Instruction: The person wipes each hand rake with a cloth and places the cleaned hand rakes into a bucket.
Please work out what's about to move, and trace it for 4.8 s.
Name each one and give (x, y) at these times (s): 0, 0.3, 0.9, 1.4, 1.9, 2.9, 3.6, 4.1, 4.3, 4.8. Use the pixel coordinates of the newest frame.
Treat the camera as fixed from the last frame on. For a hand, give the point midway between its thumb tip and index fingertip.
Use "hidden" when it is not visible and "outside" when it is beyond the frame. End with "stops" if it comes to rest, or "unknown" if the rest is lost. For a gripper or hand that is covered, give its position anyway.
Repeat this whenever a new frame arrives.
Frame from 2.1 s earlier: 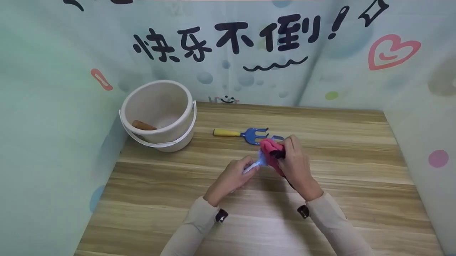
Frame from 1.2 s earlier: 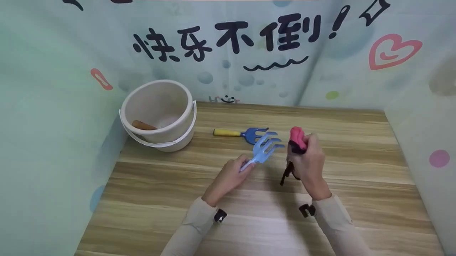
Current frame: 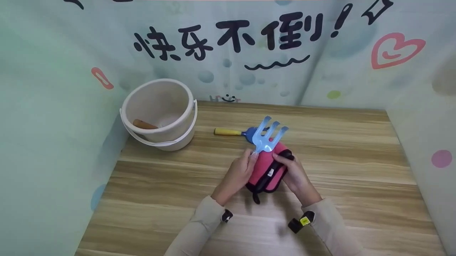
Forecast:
pink cloth with black trim: (269, 169) (271, 169) (286, 155) (301, 142) (273, 167) (275, 165) (290, 152) (296, 151) (278, 167) (271, 172)
right hand: (272, 144) (275, 144) (289, 136) (300, 133) (278, 143) (278, 141) (293, 134) (299, 133) (282, 143) (273, 146)

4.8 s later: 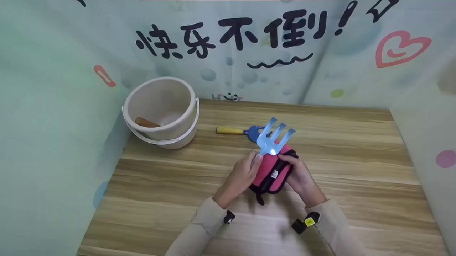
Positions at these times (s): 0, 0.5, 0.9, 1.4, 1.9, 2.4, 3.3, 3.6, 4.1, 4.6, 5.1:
light blue hand rake: (265, 149) (267, 154) (267, 155) (264, 157) (266, 151) (268, 153) (265, 161) (269, 156) (275, 156) (275, 157) (276, 163)
pink cloth with black trim: (273, 171) (277, 166) (287, 156) (306, 144) (272, 174) (278, 165) (304, 144) (289, 156) (273, 173) (274, 171) (285, 158)
left hand: (260, 154) (262, 155) (261, 158) (257, 161) (260, 156) (262, 157) (258, 164) (261, 161) (267, 161) (267, 162) (270, 165)
right hand: (276, 145) (283, 143) (292, 138) (306, 130) (276, 149) (284, 143) (302, 132) (295, 138) (275, 150) (278, 148) (291, 138)

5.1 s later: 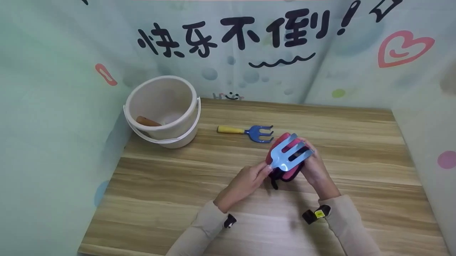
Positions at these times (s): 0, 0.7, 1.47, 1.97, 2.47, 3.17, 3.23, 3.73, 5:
light blue hand rake: (277, 163) (277, 164) (274, 156) (273, 160) (270, 165) (275, 164) (275, 164) (271, 159) (254, 155)
pink cloth with black trim: (286, 158) (305, 146) (280, 169) (292, 155) (304, 146) (294, 159) (293, 161) (287, 171) (302, 160)
left hand: (271, 165) (267, 169) (268, 159) (266, 164) (261, 169) (263, 166) (264, 165) (259, 155) (246, 153)
right hand: (293, 138) (305, 132) (286, 147) (296, 137) (299, 137) unknown

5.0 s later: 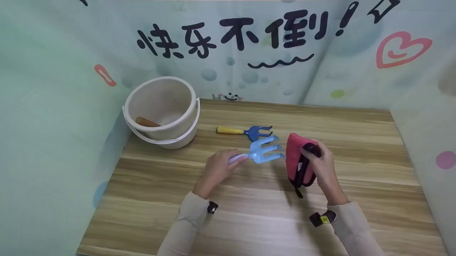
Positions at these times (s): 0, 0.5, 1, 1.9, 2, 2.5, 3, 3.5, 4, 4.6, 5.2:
light blue hand rake: (254, 155) (274, 168) (273, 169) (257, 161) (255, 160) (233, 147) (184, 117) (162, 114) (162, 122) (159, 119) (156, 122)
pink cloth with black trim: (301, 160) hidden hidden (297, 165) (297, 165) (306, 176) (309, 181) stops
left hand: (245, 154) (263, 164) (262, 163) (246, 159) (243, 159) (222, 150) (177, 127) (155, 121) (153, 115) (161, 111) (185, 109)

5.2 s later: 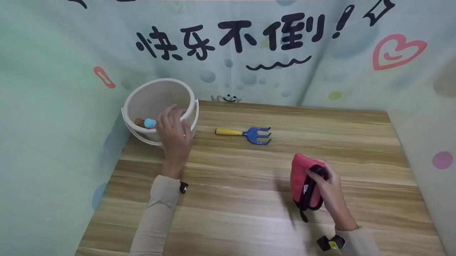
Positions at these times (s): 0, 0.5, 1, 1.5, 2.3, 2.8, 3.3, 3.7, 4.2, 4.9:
pink cloth with black trim: (306, 181) (304, 180) (302, 178) (300, 177) (297, 164) (275, 162) (278, 158) (285, 155) (290, 151) (275, 161)
dark blue hand rake with yellow handle: (244, 134) (244, 134) (244, 134) (244, 141) (260, 140) (261, 150) (260, 153) stops
left hand: (184, 111) (232, 123) (234, 132) (237, 141) (257, 141) (258, 154) (258, 157) stops
right hand: (306, 160) (303, 159) (302, 157) (298, 156) (292, 147) (269, 152) (273, 149) (283, 146) (289, 141) (272, 152)

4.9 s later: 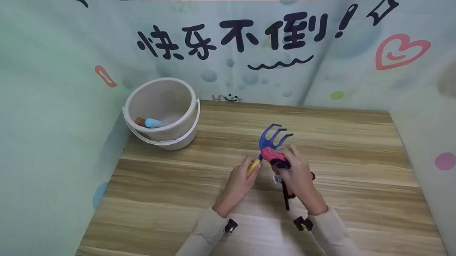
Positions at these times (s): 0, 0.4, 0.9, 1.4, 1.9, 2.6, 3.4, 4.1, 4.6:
pink cloth with black trim: (276, 161) (277, 160) (287, 155) (292, 151) (282, 160) (284, 157) (293, 151) (279, 165) (284, 160)
right hand: (274, 152) (274, 150) (283, 145) (292, 143) (280, 150) (281, 148) (292, 143) (275, 155) (281, 151)

